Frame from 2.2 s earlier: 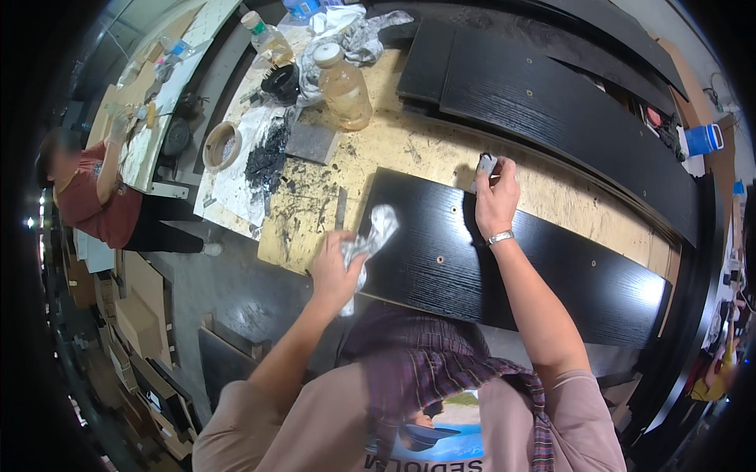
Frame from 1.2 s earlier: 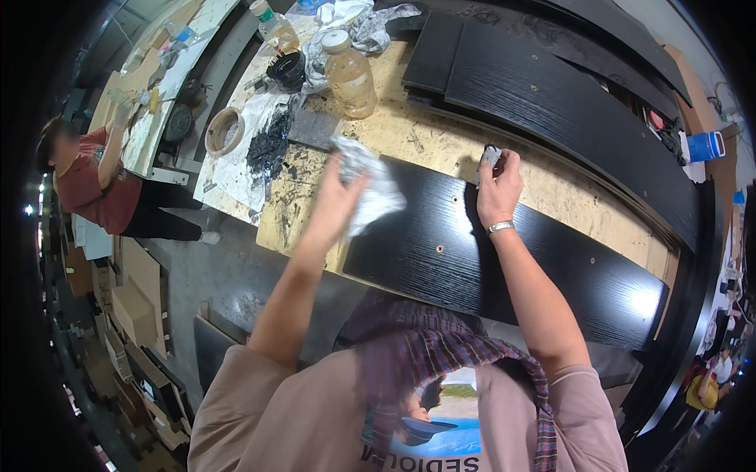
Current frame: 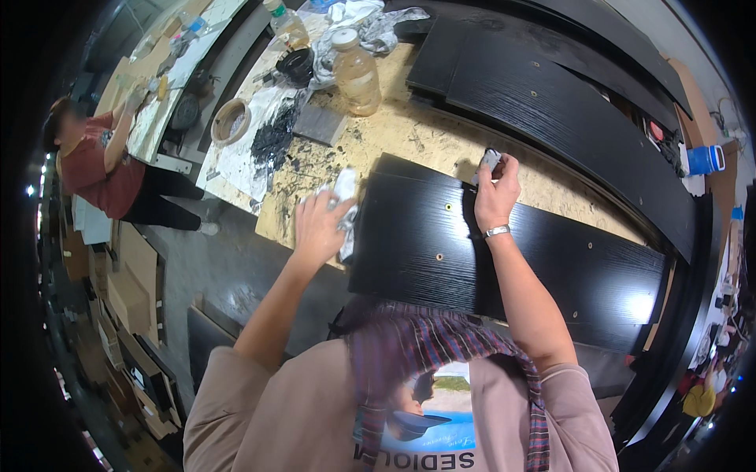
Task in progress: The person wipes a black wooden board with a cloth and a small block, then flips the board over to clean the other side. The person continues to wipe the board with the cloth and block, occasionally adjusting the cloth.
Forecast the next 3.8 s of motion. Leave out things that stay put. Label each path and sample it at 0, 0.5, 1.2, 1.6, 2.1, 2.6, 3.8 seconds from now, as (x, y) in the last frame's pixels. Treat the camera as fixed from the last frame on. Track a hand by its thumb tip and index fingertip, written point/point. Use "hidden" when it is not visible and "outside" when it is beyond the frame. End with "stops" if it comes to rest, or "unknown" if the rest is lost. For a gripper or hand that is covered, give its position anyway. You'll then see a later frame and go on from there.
stained white cloth: (344, 206) (371, 209) (385, 167) (410, 251) (382, 214) (395, 230) (319, 259)
small gray sanding block: (490, 160) (504, 167) (508, 165) (507, 162) (505, 159) (519, 171) (393, 147)
left hand: (337, 222)/(350, 200) (376, 223)/(363, 201) (391, 183)/(375, 158) (406, 266)/(416, 248) (375, 228)/(384, 213) (393, 237)/(401, 223) (323, 257)/(310, 244)
right hand: (487, 164)/(499, 157) (498, 169)/(511, 163) (501, 166)/(514, 161) (502, 162)/(514, 159) (499, 160)/(512, 155) (514, 168)/(524, 163) (391, 156)/(401, 146)

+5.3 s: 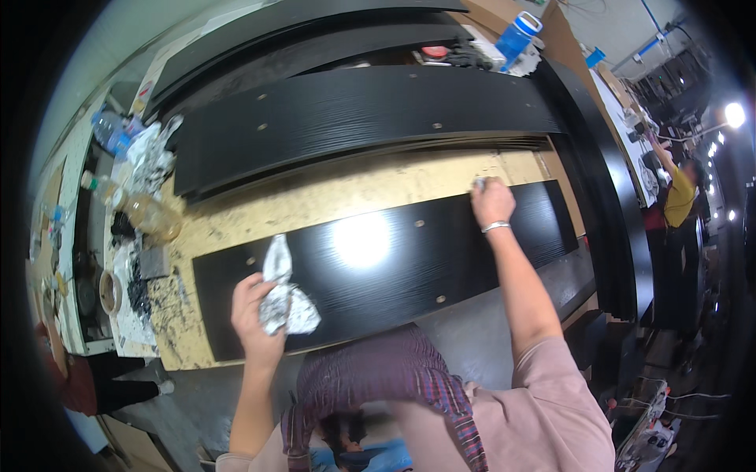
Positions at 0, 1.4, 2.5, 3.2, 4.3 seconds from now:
stained white cloth: (285, 300) (349, 247) (415, 213) (434, 215) (430, 214)
small gray sanding block: (481, 184) (558, 178) (575, 263) (574, 265) (530, 287)
long black wooden board: (372, 271) (443, 250) (464, 246) (476, 251) (483, 250)
left hand: (285, 301)/(277, 285) (348, 256)/(346, 239) (410, 217)/(418, 196) (431, 215)/(438, 200) (425, 214)/(437, 196)
right hand: (467, 185)/(474, 187) (556, 178)/(559, 182) (572, 260)/(576, 260) (572, 263)/(576, 259) (528, 287)/(534, 277)

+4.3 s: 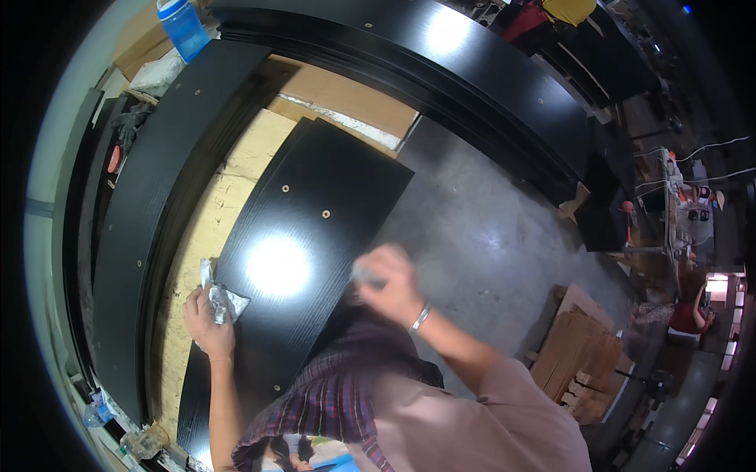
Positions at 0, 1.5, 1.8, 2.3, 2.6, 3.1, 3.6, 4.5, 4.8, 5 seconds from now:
stained white cloth: (221, 301) (214, 295) (215, 295) (214, 297) (215, 296) (219, 299) (223, 297) (179, 404) (183, 402) (183, 398)
small gray sanding block: (367, 276) (565, 193) (566, 195) (566, 187) (567, 189) (433, 195) (355, 292) (343, 306) (269, 438) (272, 423)
long black wooden board: (291, 278) (286, 282) (286, 282) (286, 282) (286, 282) (286, 282) (286, 282) (248, 364) (244, 383) (243, 385)
left hand: (219, 303)/(209, 284) (212, 301)/(202, 283) (212, 299)/(201, 284) (212, 299)/(201, 284) (213, 300)/(203, 284) (218, 300)/(206, 286) (221, 300)/(209, 283) (179, 403)/(169, 397) (185, 404)/(172, 398) (185, 400)/(172, 393)
right hand: (366, 275)/(362, 261) (556, 190)/(569, 180) (558, 193)/(569, 183) (559, 189)/(569, 178) (561, 191)/(571, 181) (426, 197)/(433, 183) (351, 296)/(349, 278) (335, 307)/(339, 296) (270, 435)/(267, 430) (270, 418)/(270, 414)

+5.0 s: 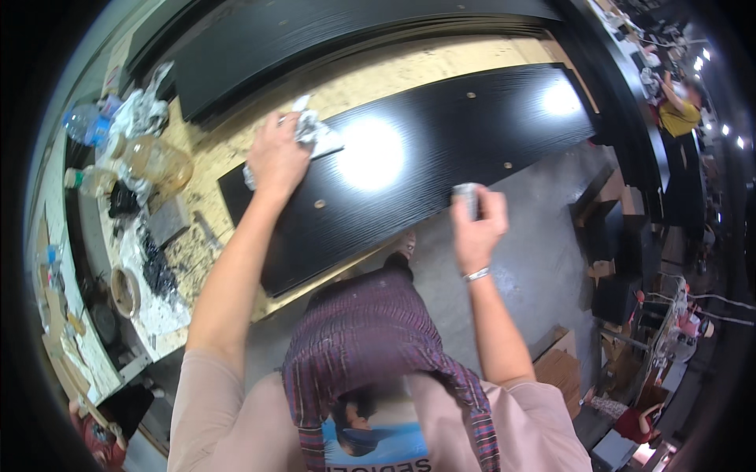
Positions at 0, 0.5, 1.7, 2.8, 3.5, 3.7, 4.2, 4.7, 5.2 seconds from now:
stained white cloth: (305, 133) (313, 135) (301, 163) (377, 205) (532, 173) hidden hidden hidden (569, 98)
small gray sanding block: (468, 199) (330, 278) (195, 258) (194, 251) (194, 251) hidden hidden hidden hidden
long black wooden board: (413, 165) (414, 166) (468, 133) stops
left hand: (304, 137)/(297, 117) (315, 139)/(306, 117) (201, 269)/(184, 252) (331, 168)/(332, 131) (369, 169)/(383, 128) (459, 154)/(473, 122) (450, 161)/(460, 131) (439, 167)/(450, 136) (441, 167)/(453, 136)
right hand: (460, 198)/(467, 191) (324, 286)/(327, 267) (327, 181)/(330, 164) (388, 209)/(399, 204) (524, 174)/(530, 178) (483, 160)/(486, 154) (586, 130)/(589, 131) (603, 126)/(606, 130) (561, 105)/(563, 102)

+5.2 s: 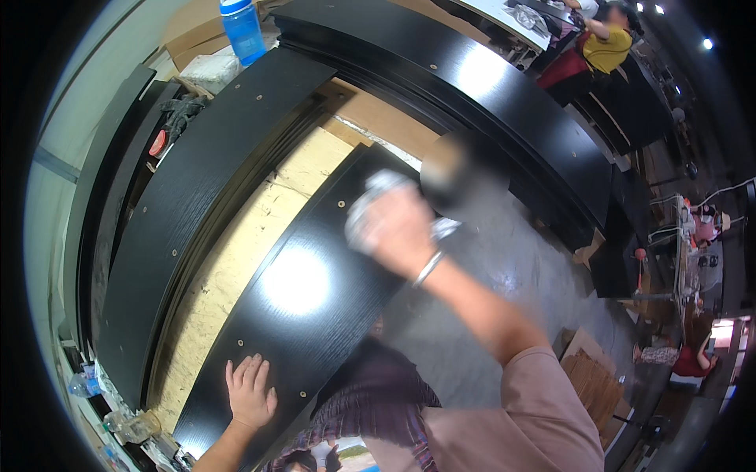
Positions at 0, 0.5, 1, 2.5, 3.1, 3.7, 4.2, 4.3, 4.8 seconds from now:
stained white cloth: (380, 204) (391, 174) hidden (294, 266) (281, 295) (306, 203) (340, 173) (340, 176) (322, 197)
left hand: (271, 392)/(264, 363) (276, 393)/(269, 367) (276, 390)/(271, 366) (269, 383)/(258, 358) (298, 299)/(287, 270) (327, 190)/(319, 185) (346, 162)/(338, 164) (346, 165)/(337, 167) (323, 197)/(322, 185)
right hand: (370, 230)/(373, 220) (362, 174)/(368, 163) (369, 166)/(373, 146) (289, 233)/(283, 219) (396, 163)/(414, 172) (386, 165)/(403, 176) (383, 166)/(401, 176) (385, 166)/(404, 176) (388, 163)/(407, 175)

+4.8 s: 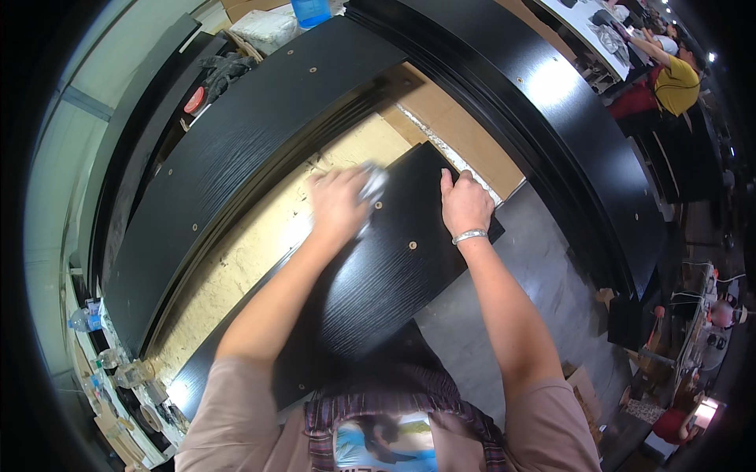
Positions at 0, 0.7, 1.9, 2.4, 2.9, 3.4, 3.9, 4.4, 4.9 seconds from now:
stained white cloth: (365, 192) (390, 241) (192, 386) (177, 389) (222, 374) (205, 376) (197, 408) (231, 424) (212, 425)
left hand: (366, 193)/(368, 180) (392, 252)/(411, 230) (190, 373)/(177, 371) (180, 383)/(168, 383) (220, 359)/(211, 351) (202, 365)/(191, 360) (202, 405)/(185, 401) (240, 427)/(227, 421) (224, 429)/(210, 423)
right hand: (445, 170)/(461, 187) (446, 171)/(458, 186) (299, 299)/(307, 297) (295, 298)/(301, 297) (299, 293)/(306, 293) (309, 288)/(314, 290) (310, 282)/(318, 285) (295, 285)/(307, 285) (328, 251)/(338, 256)

